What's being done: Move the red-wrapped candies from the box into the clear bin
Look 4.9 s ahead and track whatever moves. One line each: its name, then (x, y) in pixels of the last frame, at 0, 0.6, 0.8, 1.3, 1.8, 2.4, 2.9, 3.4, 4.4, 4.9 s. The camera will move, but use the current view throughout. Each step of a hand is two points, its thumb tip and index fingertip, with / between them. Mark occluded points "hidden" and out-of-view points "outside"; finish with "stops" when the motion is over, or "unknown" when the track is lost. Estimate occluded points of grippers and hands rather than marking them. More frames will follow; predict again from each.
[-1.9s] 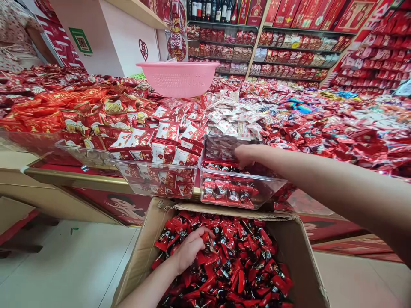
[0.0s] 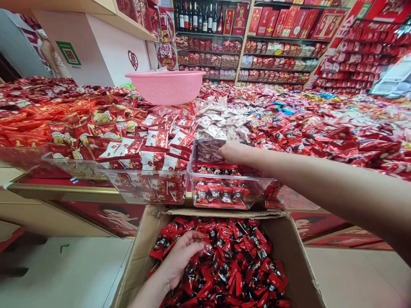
red and black wrapped candy: hidden hidden hidden hidden hidden hidden hidden hidden (220, 237) (218, 247)
left hand: (204, 244)/(205, 239) (202, 247)/(204, 238) (199, 258)/(205, 238) (217, 228)/(207, 214) (219, 230)/(218, 224) (197, 244)/(201, 242) (197, 243)/(200, 241) (193, 249)/(200, 247) (219, 243)/(216, 231) (207, 235)/(209, 228)
right hand: (227, 159)/(225, 159) (231, 176)/(231, 175) (228, 169)/(229, 166) (229, 250)/(228, 244) (237, 258)/(226, 249) (224, 161)/(221, 160) (222, 176)/(222, 172) (230, 193)/(228, 190) (224, 238)/(225, 230) (235, 262)/(232, 264)

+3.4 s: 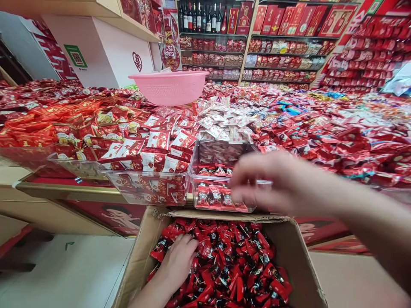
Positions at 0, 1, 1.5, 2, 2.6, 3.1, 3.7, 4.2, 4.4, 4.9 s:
red and black wrapped candy: hidden (222, 240) (220, 250) hidden hidden hidden hidden hidden hidden hidden
red and black wrapped candy: hidden hidden hidden hidden (208, 256) (210, 248) (230, 246) (201, 248) (199, 234) (215, 146)
left hand: (194, 250)/(201, 249) (221, 246)/(217, 233) (208, 237)/(211, 230) (209, 247)/(209, 237) (210, 246)/(210, 238) (209, 241)/(205, 229) (205, 234)/(206, 225) (193, 243)/(194, 233) (196, 243)/(187, 235) (196, 253)/(201, 248)
right hand: (231, 196)/(230, 193) (226, 241)/(227, 233) (236, 267)/(234, 269) (233, 161)/(232, 163) (240, 176)/(239, 173) (231, 168)/(235, 167) (247, 247)/(239, 247) (215, 249)/(199, 244) (211, 263)/(203, 247) (221, 148)/(217, 146)

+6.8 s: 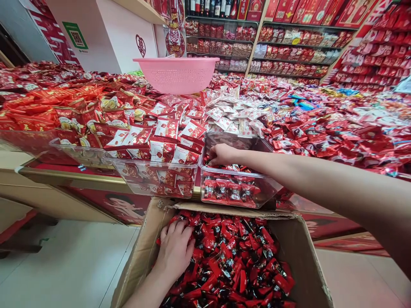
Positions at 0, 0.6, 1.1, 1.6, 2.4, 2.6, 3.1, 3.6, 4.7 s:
red and black wrapped candy: hidden hidden (224, 234) (235, 254) (231, 248) (251, 180) (223, 157) hidden hidden
left hand: (191, 238)/(194, 231) (185, 236)/(189, 239) (221, 232)/(219, 223) (225, 238)/(225, 232) (223, 241)/(228, 238) (205, 235)/(208, 229) (193, 233)/(196, 229) (197, 234)/(199, 231) (206, 267)/(210, 252)
right hand: (211, 165)/(212, 160) (241, 167)/(237, 167) (229, 242)/(227, 233) (243, 277)/(234, 241) (246, 253)/(243, 252) (264, 191)/(261, 190) (221, 156)/(223, 157) unknown

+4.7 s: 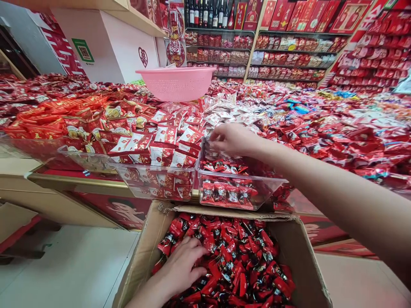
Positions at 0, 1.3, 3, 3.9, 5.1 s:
red and black wrapped candy: hidden (233, 239) (231, 163) hidden hidden
red and black wrapped candy: hidden hidden hidden (231, 237) (207, 149)
left hand: (206, 269)/(210, 255) (226, 248)/(226, 246) (215, 240)/(217, 235) (226, 241)/(223, 232) (215, 247)/(215, 236)
right hand: (213, 149)/(212, 146) (236, 234)/(239, 240) (237, 170)/(237, 166) (235, 246)/(237, 246) (210, 158)/(211, 155)

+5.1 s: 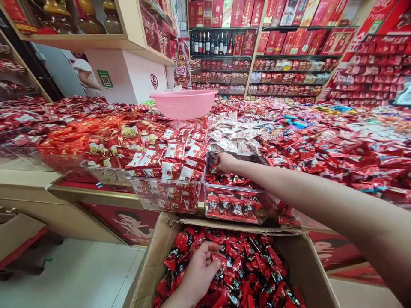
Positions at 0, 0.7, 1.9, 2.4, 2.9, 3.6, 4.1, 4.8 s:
red and black wrapped candy: hidden (222, 251) (234, 236) (232, 244) hidden hidden hidden hidden
left hand: (222, 261)/(222, 249) (221, 248)/(217, 240) (229, 249)/(231, 240) (220, 247)/(230, 249) (215, 276)/(219, 267) (217, 276)/(222, 273) stops
right hand: (215, 171)/(216, 168) (220, 185)/(216, 186) (241, 238)/(242, 237) (252, 258)/(241, 249) (234, 170)/(231, 170) (219, 199)/(222, 198) (220, 196)/(220, 196) (215, 192)/(214, 190)

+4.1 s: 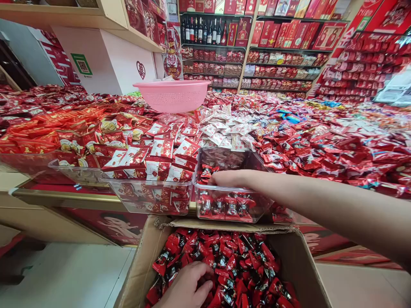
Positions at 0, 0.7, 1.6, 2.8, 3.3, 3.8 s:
left hand: (210, 282)/(216, 278) (209, 284)/(215, 281) (209, 285)/(215, 282) (208, 284)/(213, 281) (212, 277)/(221, 278) (238, 169)/(241, 135)
right hand: (214, 197)/(213, 197) (207, 192)/(207, 190) (210, 202)/(210, 193) (211, 204)/(210, 194) (236, 211)/(235, 202) (237, 159)/(232, 157)

